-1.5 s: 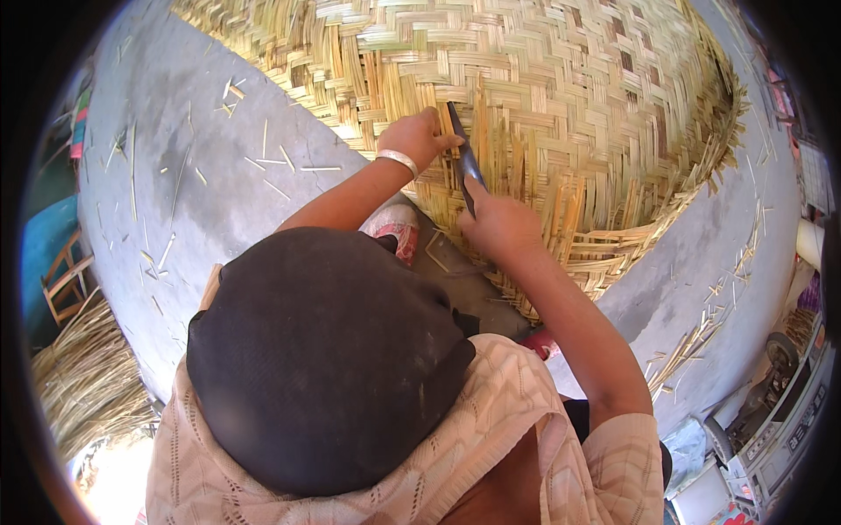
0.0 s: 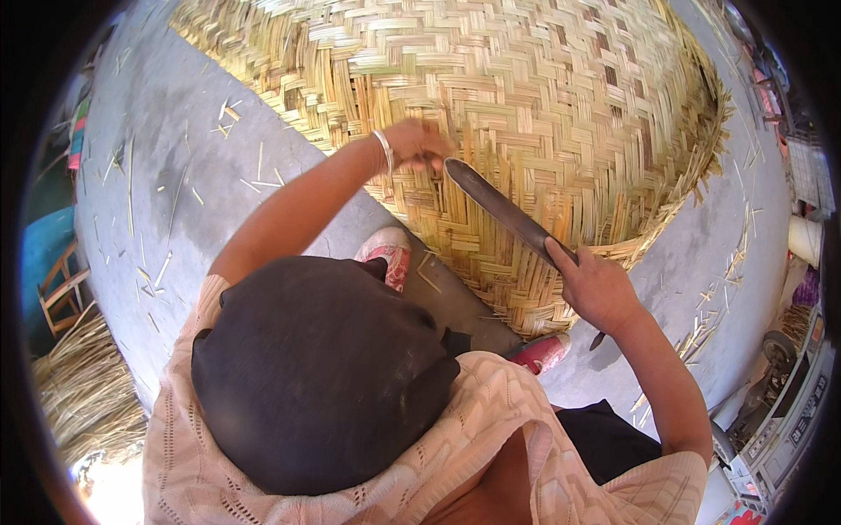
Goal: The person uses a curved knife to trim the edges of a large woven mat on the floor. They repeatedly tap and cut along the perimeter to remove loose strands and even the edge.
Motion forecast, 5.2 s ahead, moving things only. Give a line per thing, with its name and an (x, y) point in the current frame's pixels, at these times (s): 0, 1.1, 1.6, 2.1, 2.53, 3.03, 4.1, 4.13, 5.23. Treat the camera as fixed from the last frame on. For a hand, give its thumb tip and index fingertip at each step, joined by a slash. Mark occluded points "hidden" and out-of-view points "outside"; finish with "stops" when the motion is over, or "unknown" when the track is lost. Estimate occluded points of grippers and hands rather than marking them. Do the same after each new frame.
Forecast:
dark curved knife: (520, 224) (506, 186) (502, 185) (509, 235) (496, 230) (491, 220) (473, 217) (473, 215) (479, 212)
left hand: (457, 144)/(445, 151) (440, 124)/(433, 119) (452, 265)/(452, 262) (456, 155)/(450, 158) (448, 163)/(440, 174) (443, 149)/(440, 167) (448, 164)/(443, 175) (448, 168)/(444, 176) (447, 169)/(429, 166)
right hand: (572, 284)/(553, 241) (533, 216)/(522, 188) (526, 217)/(518, 191) (534, 286)/(519, 239) (517, 267)/(507, 242) (508, 254)/(501, 230) (473, 247)/(476, 218) (474, 247)/(476, 217) (484, 251)/(481, 214)

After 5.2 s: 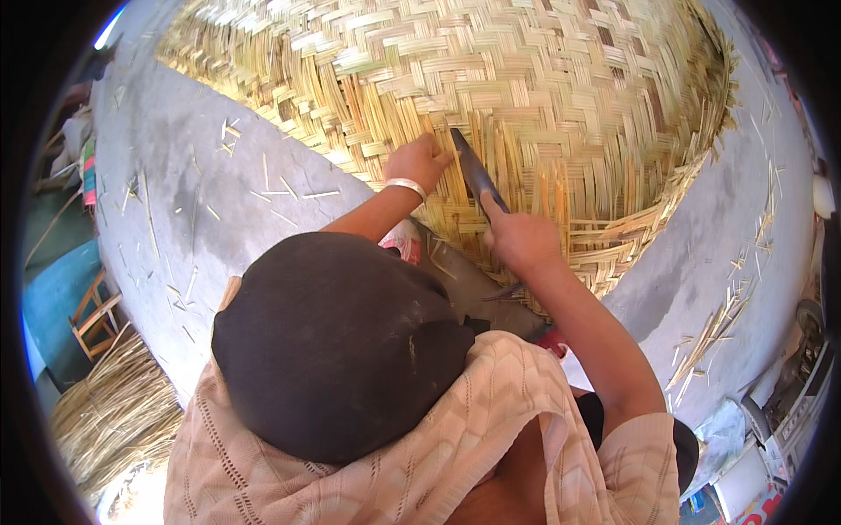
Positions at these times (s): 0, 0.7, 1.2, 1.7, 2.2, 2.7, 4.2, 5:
dark curved knife: (486, 194) (486, 196) (486, 194) (485, 193) (484, 193) (487, 198) (373, 121) (633, 113)
left hand: (450, 154)/(432, 153) (462, 133)/(460, 151) (465, 143)/(449, 163) (464, 141)/(452, 159) (465, 142)/(454, 160) (458, 159)/(432, 159) (471, 260)/(470, 253) (431, 292)/(432, 283)
right hand: (495, 233)/(489, 196) (495, 234)/(492, 197) (495, 235)/(491, 197) (497, 234)/(491, 197) (496, 235)/(492, 196) (496, 240)/(491, 199) (407, 143)/(386, 118) (642, 171)/(633, 87)

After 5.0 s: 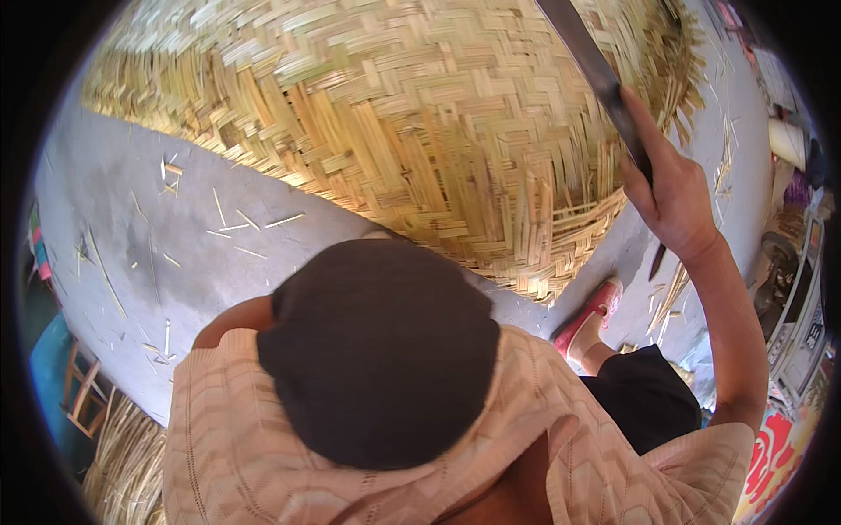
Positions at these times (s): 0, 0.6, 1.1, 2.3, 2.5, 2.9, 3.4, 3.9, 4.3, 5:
dark curved knife: (620, 115) (578, 170) (546, 159) (581, 161) (566, 196) (512, 232) (482, 212) (473, 198) stops
left hand: (415, 294)/(414, 284) (413, 271)/(401, 267) (408, 301)/(393, 302) (454, 169)/(423, 165) (452, 162)/(427, 162) (434, 154)/(419, 159) (437, 150)/(427, 154) (436, 153)/(427, 163) (437, 171)/(436, 176) (435, 151)/(424, 168)
right hand: (626, 169)/(624, 92) (605, 202)/(596, 167) (573, 179)/(556, 154) (600, 198)/(591, 159) (591, 246)/(582, 207) (530, 257)/(510, 233) (491, 238)/(481, 208) (479, 223)/(473, 188) stops

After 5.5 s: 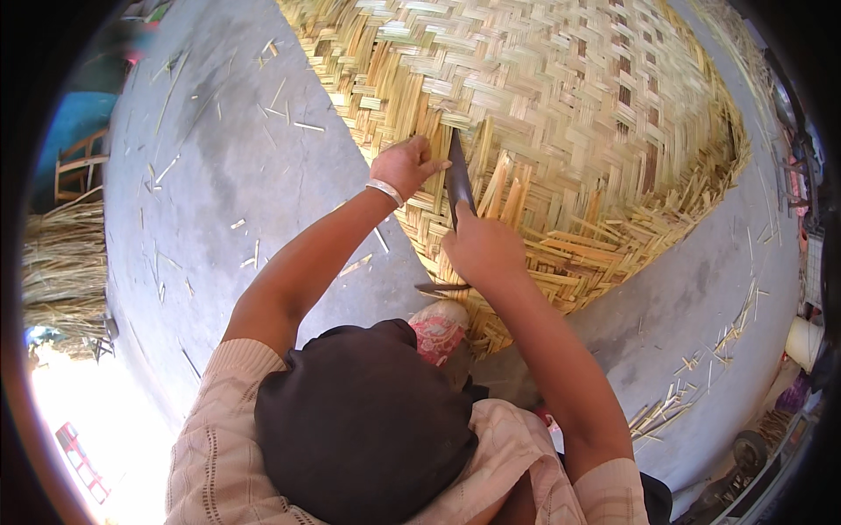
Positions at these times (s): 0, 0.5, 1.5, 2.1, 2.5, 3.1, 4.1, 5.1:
dark curved knife: (461, 201) (501, 280) (485, 238) (484, 231) (471, 224) (471, 219) (471, 219) (483, 234)
left hand: (446, 165)/(420, 162) (444, 136)/(440, 135) (456, 167)/(447, 178) (453, 152)/(450, 168) (461, 154)/(451, 173) (459, 189)/(450, 202) (466, 164)/(451, 178) (481, 180)/(460, 176)
right hand: (455, 234)/(465, 215) (530, 346)/(514, 299) (487, 265)/(486, 244) (485, 252)/(485, 239) (464, 251)/(478, 227) (465, 242)/(479, 212) (466, 244)/(478, 214) (477, 273)/(489, 241)

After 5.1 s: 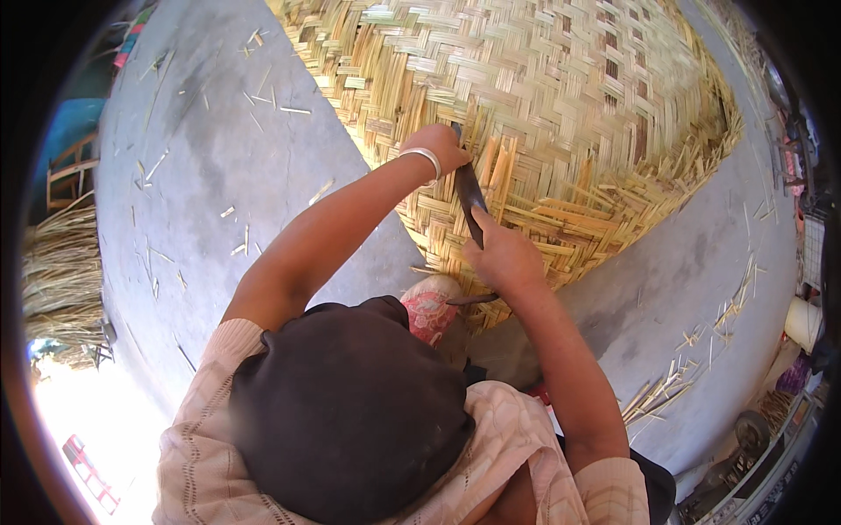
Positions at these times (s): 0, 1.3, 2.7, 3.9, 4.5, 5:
dark curved knife: (473, 206) (465, 202) (465, 205) (464, 202) (465, 201) (541, 272)
left hand: (469, 154)/(448, 151) (451, 150)/(436, 163) (457, 147)/(442, 158) (455, 151)/(444, 164) (459, 157)/(434, 155) (451, 141)/(437, 139)
right hand: (468, 245)/(480, 213) (459, 233)/(472, 206) (457, 235)/(471, 204) (457, 235)/(471, 201) (460, 235)/(470, 204) (559, 330)/(565, 273)

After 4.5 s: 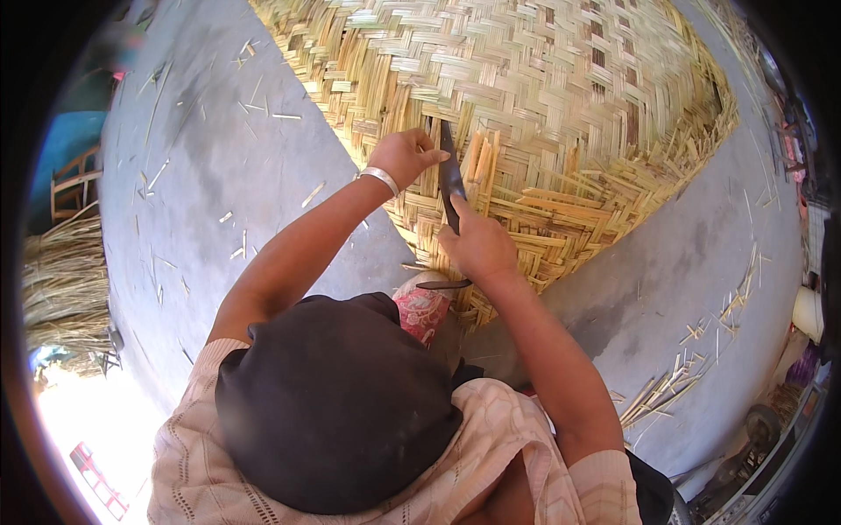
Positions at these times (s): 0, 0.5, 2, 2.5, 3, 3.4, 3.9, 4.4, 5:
dark curved knife: (452, 197) (531, 264) (515, 202) (511, 195) (521, 227) (478, 240) (449, 254) (483, 246) (473, 231)
left hand: (446, 153)/(422, 153) (438, 138)/(425, 138) (445, 119)/(444, 115) (431, 249)/(421, 246) (447, 154)/(440, 135) (456, 163)/(442, 164) (468, 176)/(448, 179) (456, 168)/(448, 178) (450, 157)/(442, 171)
right hand: (448, 230)/(459, 200) (551, 324)/(556, 265) (534, 233)/(530, 211) (527, 223)/(524, 207) (530, 267)/(523, 228) (494, 289)/(481, 239) (472, 311)/(457, 262) (493, 281)/(486, 250) (472, 258)/(475, 239)

